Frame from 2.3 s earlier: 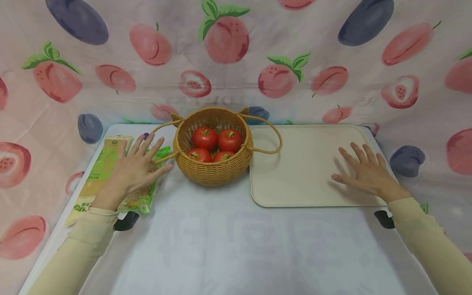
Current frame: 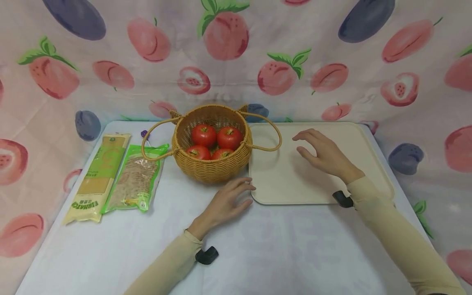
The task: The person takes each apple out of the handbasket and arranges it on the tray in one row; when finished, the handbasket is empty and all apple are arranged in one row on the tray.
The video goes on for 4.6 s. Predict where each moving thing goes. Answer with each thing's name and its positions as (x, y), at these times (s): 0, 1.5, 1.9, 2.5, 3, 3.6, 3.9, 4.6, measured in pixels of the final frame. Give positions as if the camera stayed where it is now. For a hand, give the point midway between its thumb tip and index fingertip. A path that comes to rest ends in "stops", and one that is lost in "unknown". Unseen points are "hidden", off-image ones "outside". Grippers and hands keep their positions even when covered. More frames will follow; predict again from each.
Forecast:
left hand: (254, 196) (258, 205) stops
right hand: (297, 145) (249, 136) (237, 140) (228, 148) (221, 154) (219, 159) (217, 157) (218, 164)

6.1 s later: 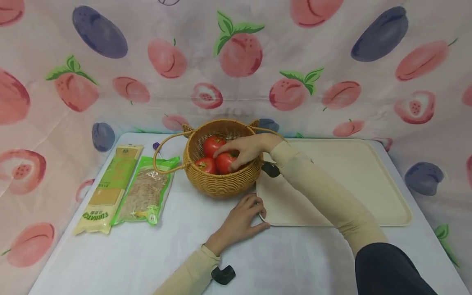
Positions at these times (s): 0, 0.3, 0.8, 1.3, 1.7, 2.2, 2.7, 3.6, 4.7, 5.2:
red apple: (226, 163) (228, 160) (230, 154) (233, 150) (238, 146) (242, 142) (255, 139) (279, 138) (300, 143) (307, 146)
right hand: (224, 163) (223, 158) (226, 154) (229, 148) (234, 143) (241, 139) (254, 136) (277, 136) (298, 141) (304, 143)

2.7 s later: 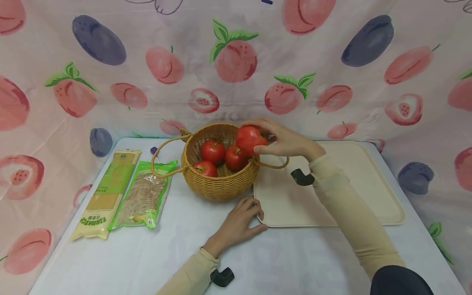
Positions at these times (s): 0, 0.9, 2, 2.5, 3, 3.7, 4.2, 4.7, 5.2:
red apple: (251, 141) (274, 141) (296, 144) (302, 148) (303, 153) (301, 160) (302, 163) stops
right hand: (250, 138) (272, 138) (292, 143) (299, 144) (299, 148) (296, 158) (294, 159) (295, 156) (296, 155)

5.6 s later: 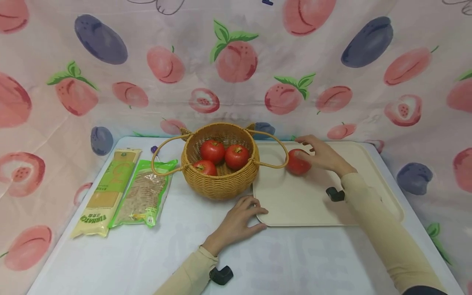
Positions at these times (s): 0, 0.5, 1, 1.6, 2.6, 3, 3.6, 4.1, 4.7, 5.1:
right hand: (296, 148) (288, 144) (279, 142) (267, 141) (245, 143) (240, 145) (234, 153) (234, 159) (232, 163) (231, 164)

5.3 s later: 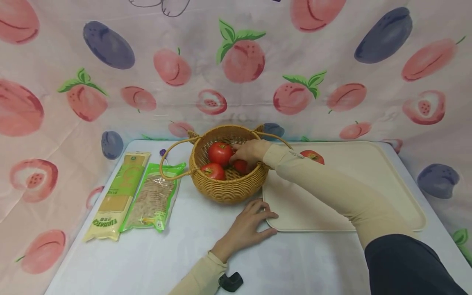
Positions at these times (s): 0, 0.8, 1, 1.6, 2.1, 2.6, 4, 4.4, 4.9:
red apple: (242, 164) (239, 161) (238, 161) (237, 159) (237, 157) (237, 154) (255, 145) (266, 144) (285, 144)
right hand: (240, 168) (234, 165) (234, 164) (234, 161) (232, 158) (232, 153) (256, 142) (267, 141) (284, 142)

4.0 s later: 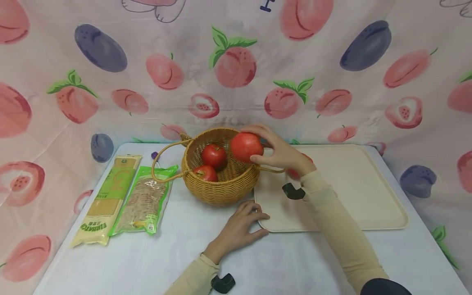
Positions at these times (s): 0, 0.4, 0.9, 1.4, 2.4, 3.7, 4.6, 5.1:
red apple: (246, 147) (256, 146) (275, 146) (289, 154) (310, 157) (325, 157) (327, 162) (326, 163)
right hand: (247, 144) (258, 143) (275, 145) (287, 151) (309, 150) (324, 150) (324, 154) (323, 156)

